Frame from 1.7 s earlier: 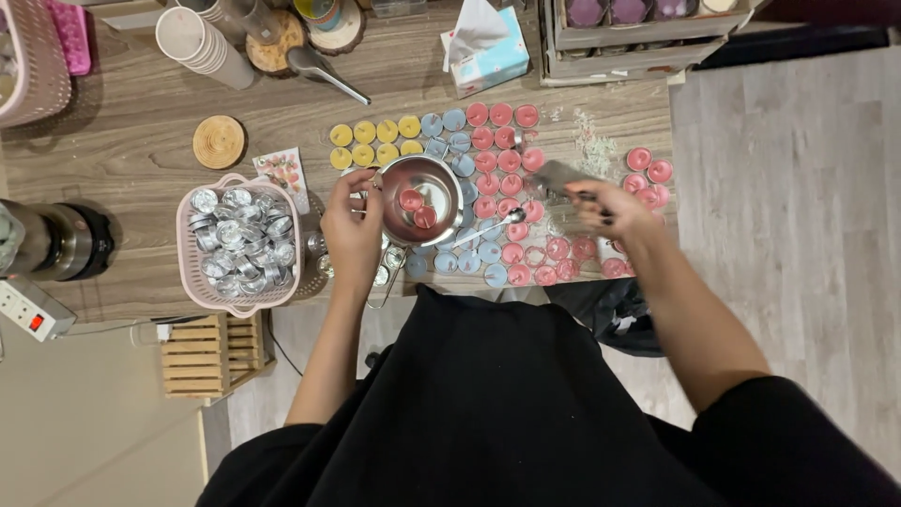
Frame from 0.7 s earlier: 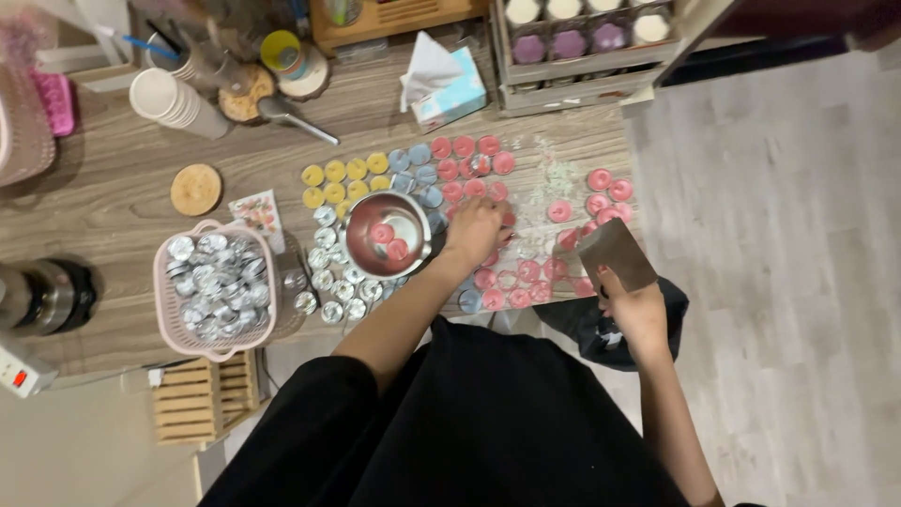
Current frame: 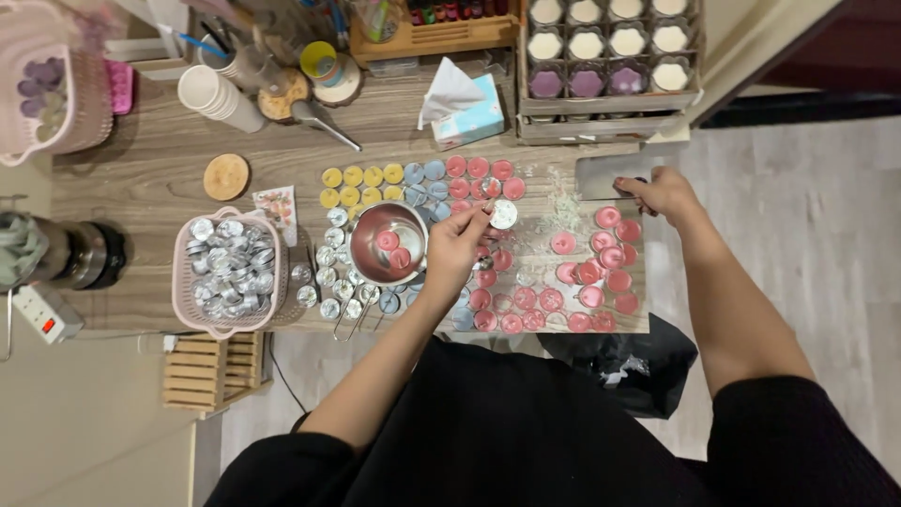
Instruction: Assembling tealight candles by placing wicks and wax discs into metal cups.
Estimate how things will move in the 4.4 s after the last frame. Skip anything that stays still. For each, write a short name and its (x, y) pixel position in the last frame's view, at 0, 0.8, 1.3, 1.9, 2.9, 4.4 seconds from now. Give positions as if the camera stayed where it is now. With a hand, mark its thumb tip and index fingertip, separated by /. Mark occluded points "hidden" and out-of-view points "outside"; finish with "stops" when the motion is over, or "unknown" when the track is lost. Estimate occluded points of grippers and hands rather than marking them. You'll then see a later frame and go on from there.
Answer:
aluminium tealight cup: (503, 214) (476, 267) (418, 265) (375, 261) hidden hidden
pink wax disc: (514, 189) (514, 189) (514, 189) (514, 189) (526, 183) (412, 238)
left hand: (483, 213)/(495, 211) (461, 268)/(480, 276) (412, 268)/(431, 247) (363, 260)/(389, 243) (239, 280)/(215, 256) (254, 250)/(241, 224)
right hand: (613, 188)/(632, 198) (476, 281)/(481, 272) (417, 268)/(419, 266) (404, 256)/(396, 274) (536, 189)/(549, 190) (439, 243)/(442, 244)

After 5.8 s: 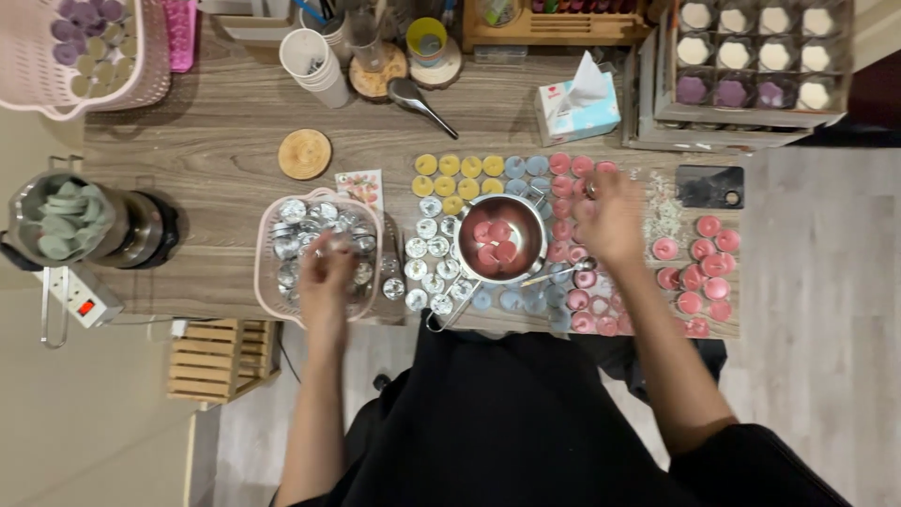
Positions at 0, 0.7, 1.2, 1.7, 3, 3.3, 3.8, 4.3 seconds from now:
aluminium tealight cup: hidden hidden hidden hidden (500, 235) (501, 227) (469, 220) (485, 231)
pink wax disc: hidden (603, 173) (595, 172) (596, 187) (505, 248) (502, 242) (502, 257) hidden
left hand: (349, 257)/(333, 235) (331, 282)/(290, 261) (331, 281)/(276, 265) (335, 269)/(278, 251) (486, 227)/(498, 210) (488, 236)/(488, 215) (465, 229)/(443, 199) (492, 249)/(469, 208)
right hand: (580, 196)/(586, 178) (614, 167)/(615, 166) (607, 168)/(610, 161) (602, 201)/(595, 175) (508, 258)/(510, 248) (503, 247)/(497, 245) (504, 254)/(506, 250) (516, 244)/(501, 235)

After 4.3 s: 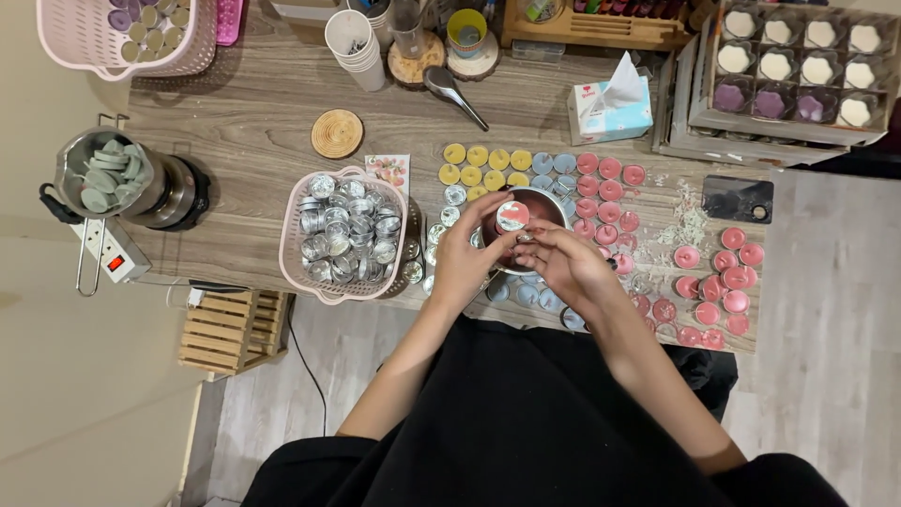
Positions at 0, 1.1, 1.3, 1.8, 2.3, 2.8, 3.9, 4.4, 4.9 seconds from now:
aluminium tealight cup: (512, 217) (528, 232) (532, 235) (526, 238) (527, 237) (527, 235) hidden hidden hidden
left hand: (519, 235)/(500, 192) (534, 250)/(512, 198) (538, 255)/(519, 198) (534, 255)/(517, 199) (533, 255)/(516, 201) (533, 254)/(514, 202) (365, 247)/(335, 214) (440, 218)/(428, 181) (555, 229)/(552, 188)
right hand: (542, 233)/(527, 223) (538, 235)/(534, 233) (538, 233)/(533, 231) (539, 235)/(536, 236) (538, 231)/(530, 229) (540, 238)/(534, 237) (597, 228)/(598, 210) (736, 283)/(746, 274) (735, 268)/(737, 272)

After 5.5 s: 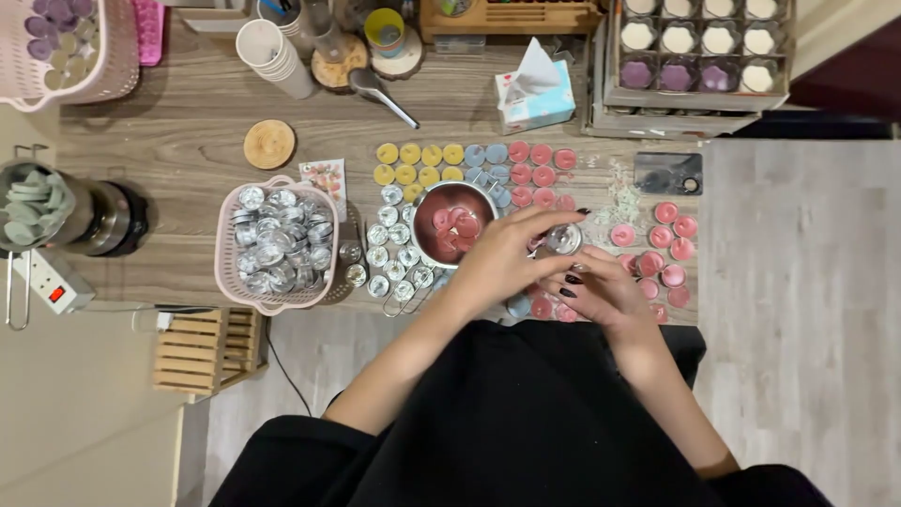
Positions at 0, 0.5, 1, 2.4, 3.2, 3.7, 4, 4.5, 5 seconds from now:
aluminium tealight cup: (563, 239) (359, 227) hidden hidden hidden hidden hidden hidden hidden
pink wax disc: (595, 238) (513, 228) hidden hidden hidden hidden hidden hidden hidden
aluminium tealight cup: hidden hidden hidden (601, 249) (462, 277) (424, 259) (326, 239) hidden hidden
pink wax disc: hidden hidden hidden (602, 247) (517, 250) (461, 253) (480, 234) hidden hidden
left hand: (572, 263)/(578, 214) (383, 236)/(367, 193) (280, 255)/(258, 230) (490, 235)/(499, 211) (457, 278)/(471, 263) (431, 279)/(432, 238) (341, 237)/(327, 208) (297, 242)/(266, 206) (390, 217)/(366, 178)
right hand: (565, 297)/(552, 265) (517, 238)/(512, 238) (597, 233)/(605, 222) (588, 251)/(610, 239) (470, 292)/(472, 284) (471, 266)/(472, 262) (488, 248)/(493, 230) (686, 262)/(693, 261) (713, 233)/(712, 238)

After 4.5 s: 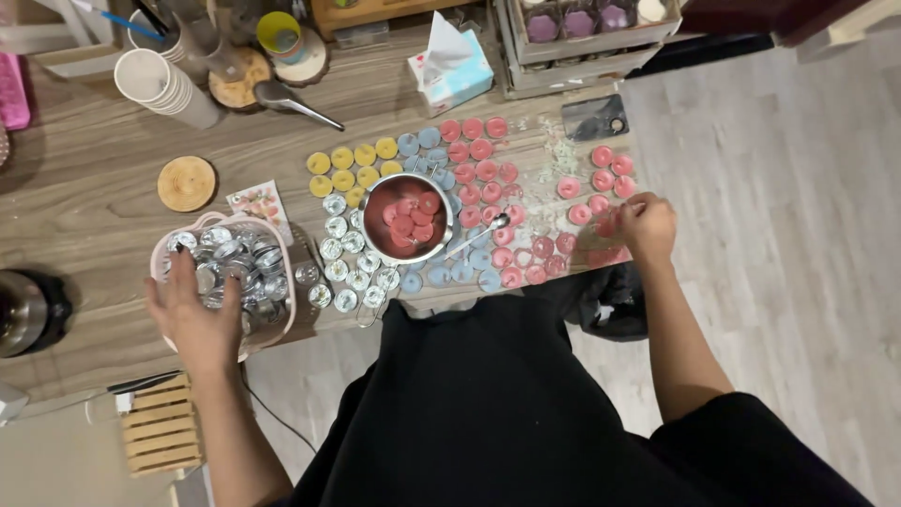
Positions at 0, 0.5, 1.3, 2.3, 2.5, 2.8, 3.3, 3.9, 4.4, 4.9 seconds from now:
pink wax disc: hidden (632, 192) (471, 245) hidden hidden hidden hidden hidden hidden hidden
aluminium tealight cup: hidden hidden (623, 174) (634, 181) (635, 182) (647, 176) (537, 223) (424, 250) (241, 291) hidden
pink wax disc: (622, 165) (622, 165) (622, 165) (635, 177) (637, 180) (652, 174) (575, 200) (421, 253) (448, 227) hidden
left hand: (237, 281)/(191, 251) (329, 231)/(291, 196) (479, 268)/(464, 229) (205, 298)/(181, 279) (213, 292)/(170, 273) (242, 269)/(202, 250) (543, 248)/(541, 188) (433, 267)/(424, 231) (281, 305)/(249, 280) (318, 264)/(280, 235)
right hand: (626, 205)/(632, 203) (643, 173)/(644, 178) (477, 239)/(479, 218) (611, 191)/(616, 174) (644, 195)/(640, 166) (637, 187)/(642, 168) (556, 216)/(528, 216) (453, 240)/(445, 247) (473, 225)/(477, 222) (608, 195)/(630, 179)

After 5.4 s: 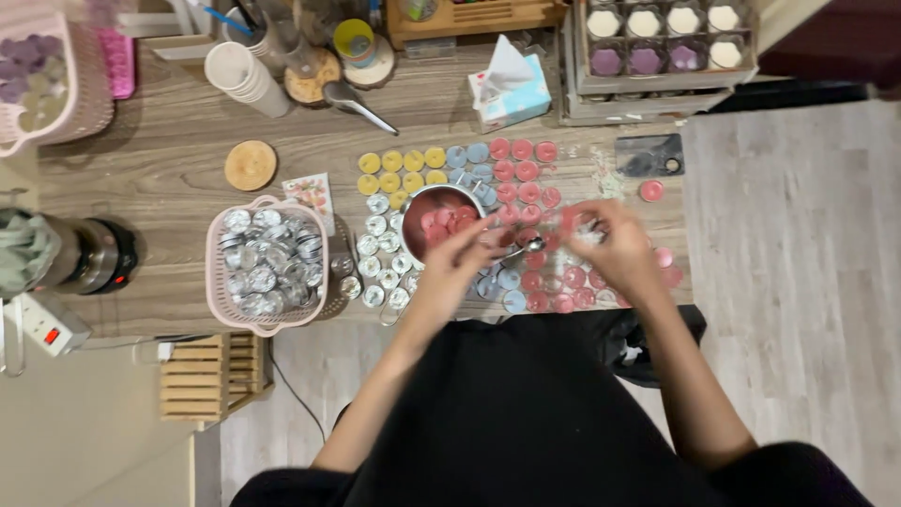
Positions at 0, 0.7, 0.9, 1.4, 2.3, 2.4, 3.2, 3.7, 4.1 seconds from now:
aluminium tealight cup: (588, 230) (428, 256) (425, 254) (240, 260) hidden hidden hidden hidden hidden
pink wax disc: (580, 225) (441, 256) (440, 248) hidden hidden hidden hidden hidden hidden
aluminium tealight cup: hidden (577, 228) (577, 228) (538, 237) (473, 251) (454, 246) (253, 250) hidden hidden
pink wax disc: (599, 221) (599, 221) (599, 221) (557, 228) (483, 239) (475, 241) hidden hidden hidden
left hand: (486, 247)/(494, 216) (433, 251)/(454, 247) (413, 250)/(434, 246) (262, 269)/(242, 243) (465, 267)/(455, 217) (466, 261)/(461, 219) (279, 253)/(245, 236) (316, 225)/(283, 203) (369, 228)/(348, 203)
right hand: (562, 238)/(573, 214) (453, 262)/(457, 251) (460, 255)/(459, 247) (547, 222)/(556, 206) (498, 251)/(495, 242) (476, 250)/(471, 242) (605, 237)/(611, 231) (631, 232)/(637, 237) (629, 222)/(642, 229)

